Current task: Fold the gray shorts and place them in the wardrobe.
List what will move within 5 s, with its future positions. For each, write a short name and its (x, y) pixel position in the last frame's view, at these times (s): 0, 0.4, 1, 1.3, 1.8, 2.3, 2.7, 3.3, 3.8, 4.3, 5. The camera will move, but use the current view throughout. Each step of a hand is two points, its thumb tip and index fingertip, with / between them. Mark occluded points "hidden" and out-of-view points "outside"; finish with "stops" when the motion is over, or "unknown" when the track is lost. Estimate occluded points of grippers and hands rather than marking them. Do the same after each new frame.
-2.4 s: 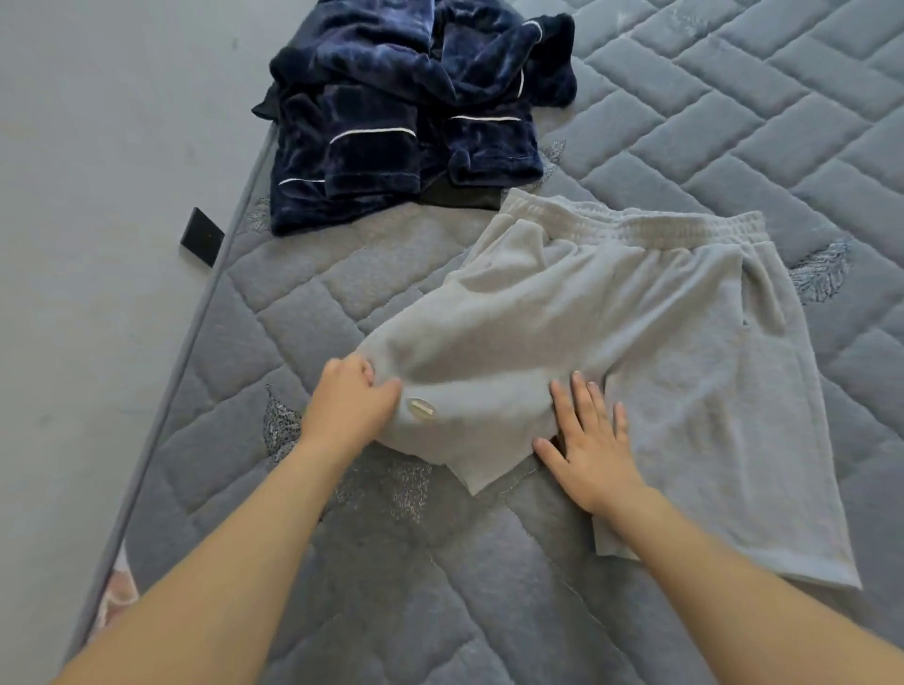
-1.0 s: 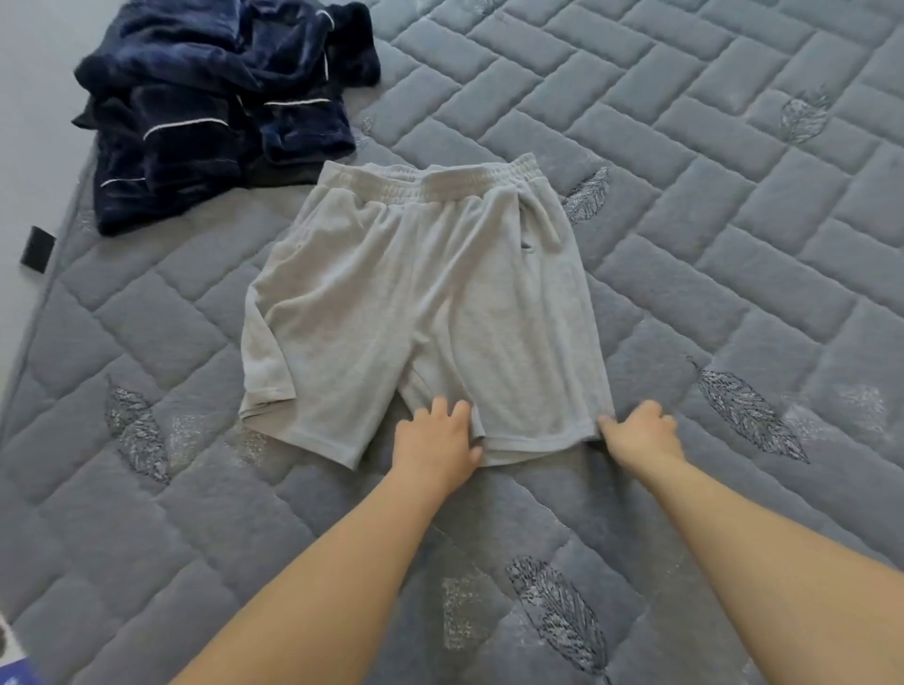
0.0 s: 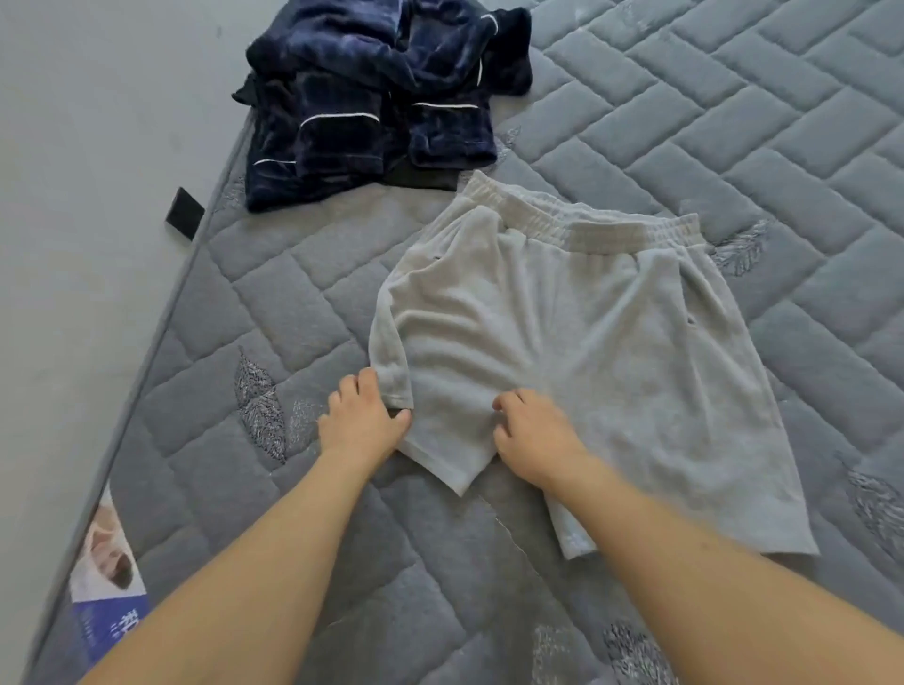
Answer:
light gray shorts: (572, 346) (540, 338) (664, 384) (675, 399) (668, 412) (678, 383) (663, 384) (664, 392) (648, 400) (659, 399) (709, 451)
left hand: (409, 409)/(371, 379) (328, 383)/(343, 375) (756, 476)/(767, 469) (627, 447)/(610, 424) (676, 247)/(658, 223) (712, 179)/(688, 189) (641, 234)/(596, 213) (602, 335)/(563, 314) (564, 398)/(544, 400) (598, 480)/(597, 458) (618, 352)/(603, 346)
right hand: (501, 419)/(498, 403) (487, 412)/(469, 414) (811, 413)/(780, 434) (749, 462)/(748, 456) (718, 378)/(733, 378) (757, 360)/(750, 376) (741, 361)/(746, 377) (738, 361)/(745, 374) (730, 432)/(759, 423) (772, 538)/(773, 481) (869, 406)/(837, 428)

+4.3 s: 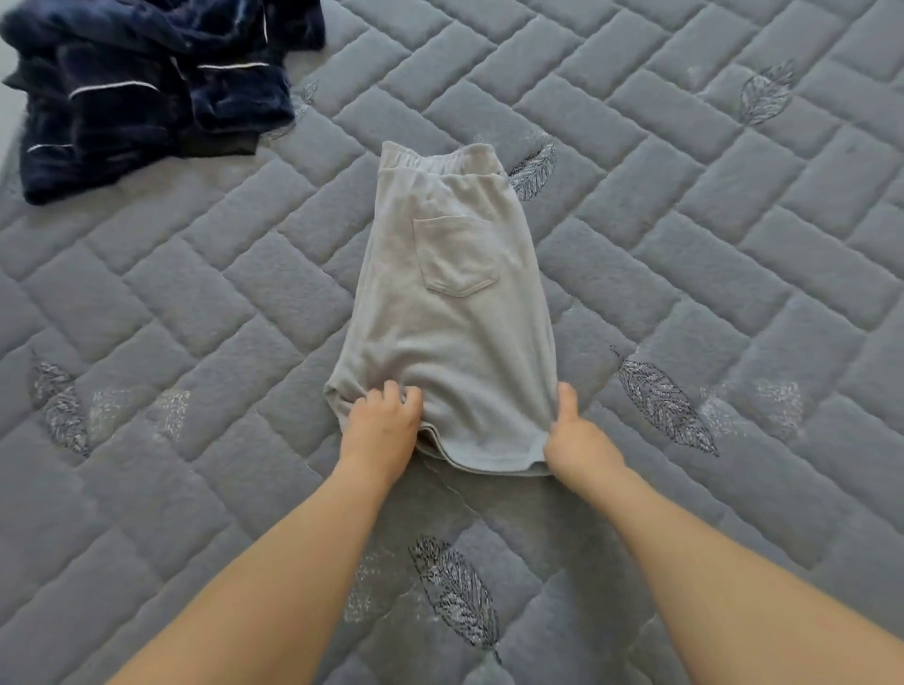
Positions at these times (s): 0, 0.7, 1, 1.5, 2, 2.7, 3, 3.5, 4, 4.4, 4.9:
light gray shorts: (449, 325) (472, 361) (469, 374) (473, 383) (494, 350) outside hidden hidden hidden hidden hidden
left hand: (397, 410)/(402, 391) (370, 280)/(368, 278) (406, 330)/(343, 311) (417, 324)/(410, 325) (438, 292)/(439, 298) unknown
right hand: (558, 432)/(563, 383) (591, 292)/(569, 317) (498, 322)/(565, 323) (469, 313)/(507, 273) (514, 284)/(522, 275) unknown

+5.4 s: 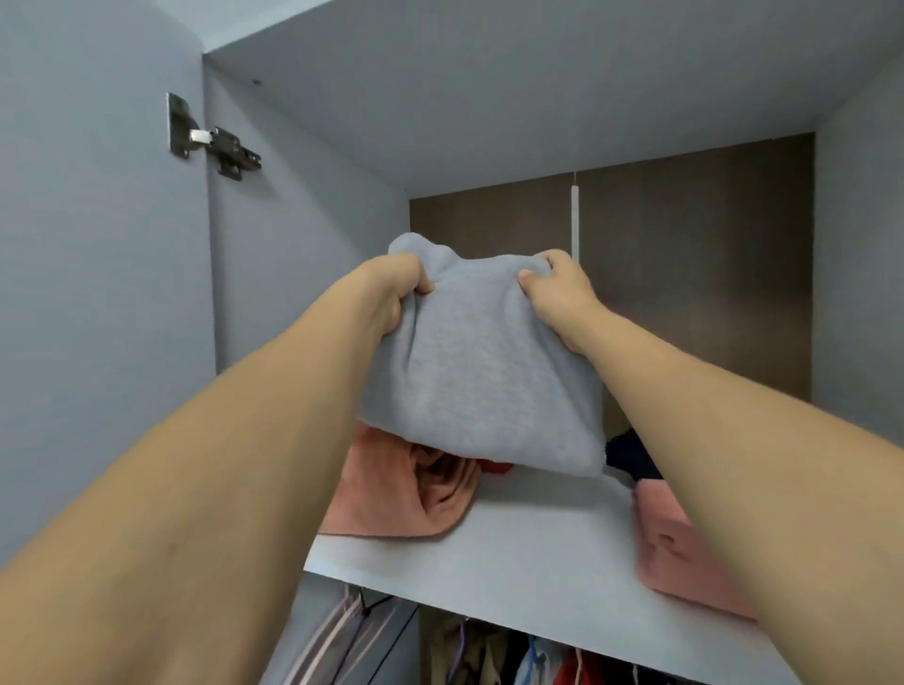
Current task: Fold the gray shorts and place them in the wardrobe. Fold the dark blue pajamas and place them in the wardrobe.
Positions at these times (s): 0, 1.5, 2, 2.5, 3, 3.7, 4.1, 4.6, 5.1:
light gray shorts: (483, 360) (389, 446) (401, 427) (253, 459) (253, 459) hidden hidden hidden hidden
left hand: (426, 293)/(422, 291) (402, 407)/(405, 408) (405, 367)/(394, 350) (520, 392)/(519, 336) (856, 572)/(827, 410) unknown
right hand: (526, 267)/(526, 264) (465, 403)/(466, 410) (496, 366)/(520, 353) (638, 407)/(671, 373) outside unknown

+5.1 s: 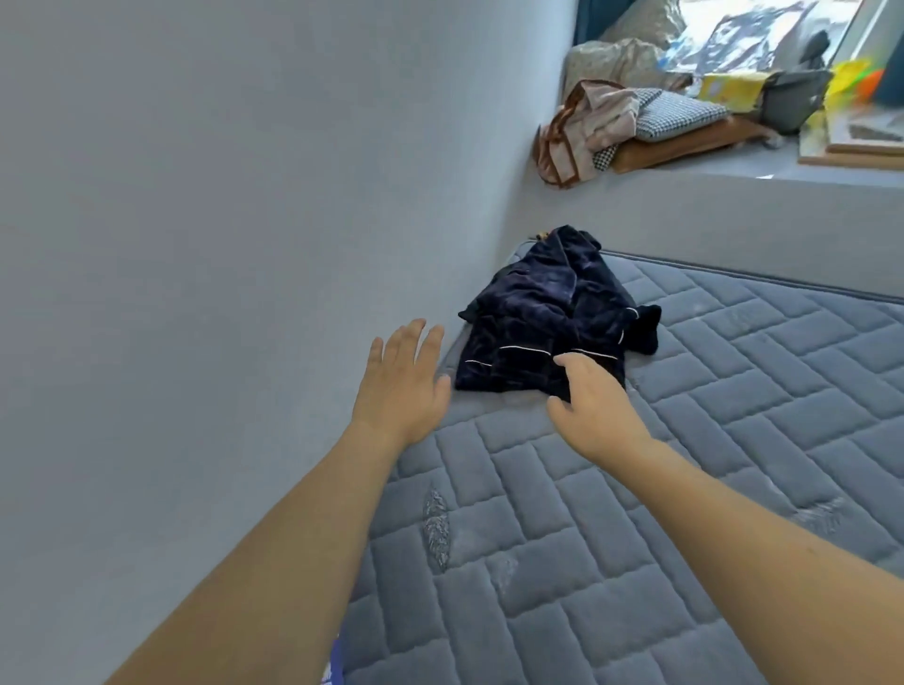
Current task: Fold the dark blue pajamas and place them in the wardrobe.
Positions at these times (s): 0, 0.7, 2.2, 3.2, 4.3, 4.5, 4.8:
dark blue velvet pajama top: (554, 311) (554, 311) (560, 363) (543, 369) outside outside outside
left hand: (442, 373)/(435, 324) (539, 428)/(534, 397) (528, 450)/(535, 442) (510, 454)/(507, 420) outside outside outside
right hand: (555, 395)/(557, 357) (574, 416)/(584, 404) (573, 419)/(570, 399) (552, 461)/(556, 454) outside outside outside

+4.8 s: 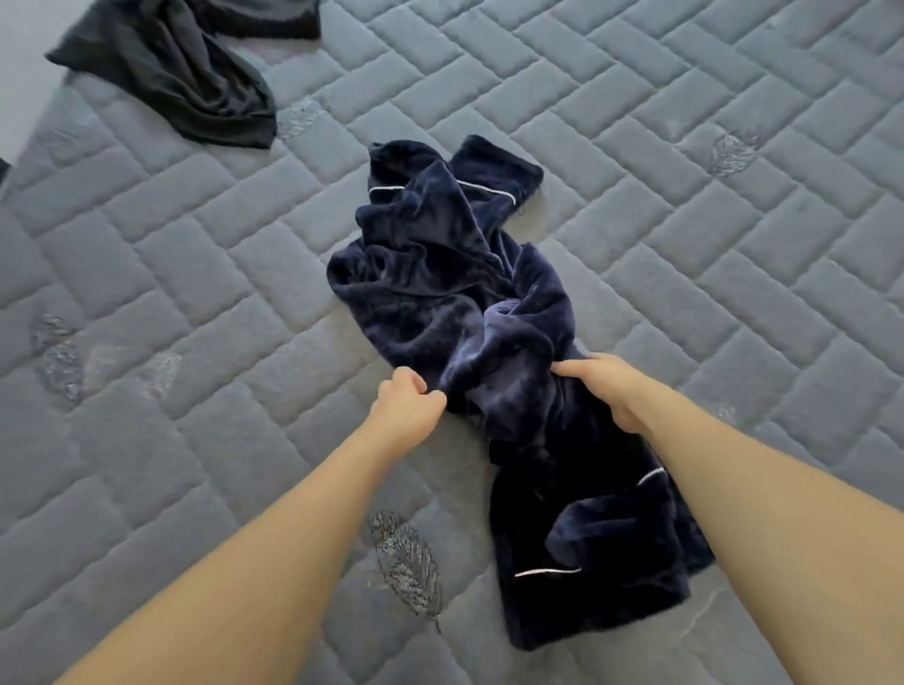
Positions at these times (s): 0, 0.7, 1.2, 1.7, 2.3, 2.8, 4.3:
dark blue velvet pajama top: (494, 367) (354, 430) (245, 429) (281, 407) (713, 355) (669, 374) (592, 219)
left hand: (435, 394)/(424, 392) (295, 371)/(284, 333) (72, 401)/(63, 392) (187, 367)/(204, 348) (630, 305)/(617, 304) (640, 306)/(615, 275) (544, 107)/(515, 94)
right hand: (543, 373)/(546, 378) (334, 469)/(339, 489) (229, 442)/(263, 362) (318, 371)/(307, 376) (901, 368)/(876, 348) (720, 336)/(779, 294) (673, 98)/(702, 79)

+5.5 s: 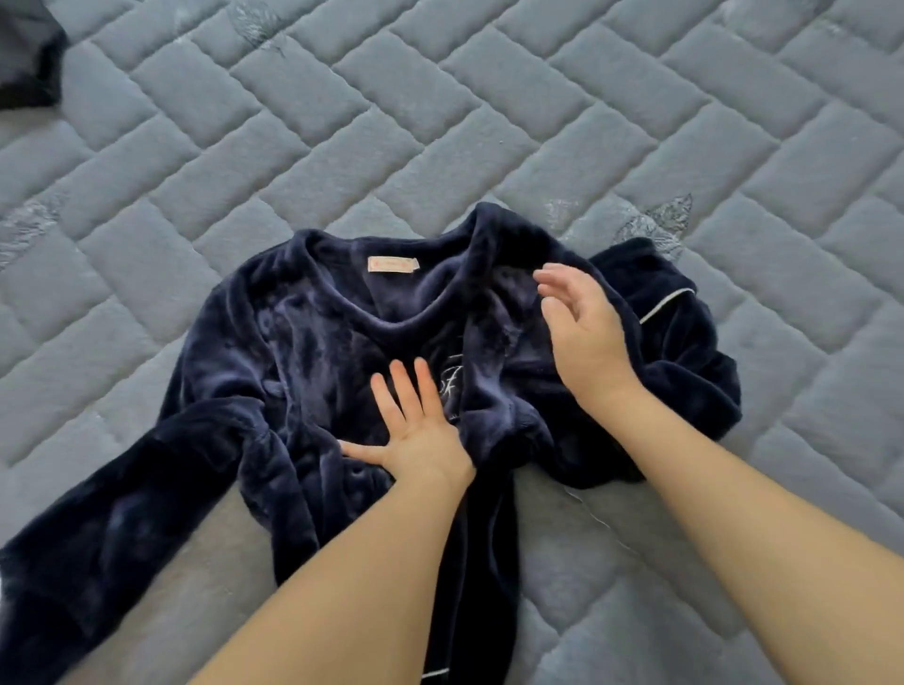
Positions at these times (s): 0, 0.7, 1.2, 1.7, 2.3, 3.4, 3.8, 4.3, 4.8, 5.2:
dark blue velvet pajama top: (388, 395) (385, 390) (391, 397) (399, 400) (465, 498) (593, 467) (611, 449) (641, 420) (624, 429) (635, 437)
left hand: (447, 446)/(399, 363) (460, 440)/(401, 360) (451, 435)/(404, 359) (437, 426)/(404, 354) (691, 421)/(701, 373) (881, 408)/(815, 345) outside/(811, 360) outside/(817, 357) outside/(824, 358) outside/(833, 357)
right hand: (541, 298)/(534, 268) (606, 416)/(624, 370) (605, 412)/(617, 356) (609, 415)/(613, 360) outside outside outside outside outside outside

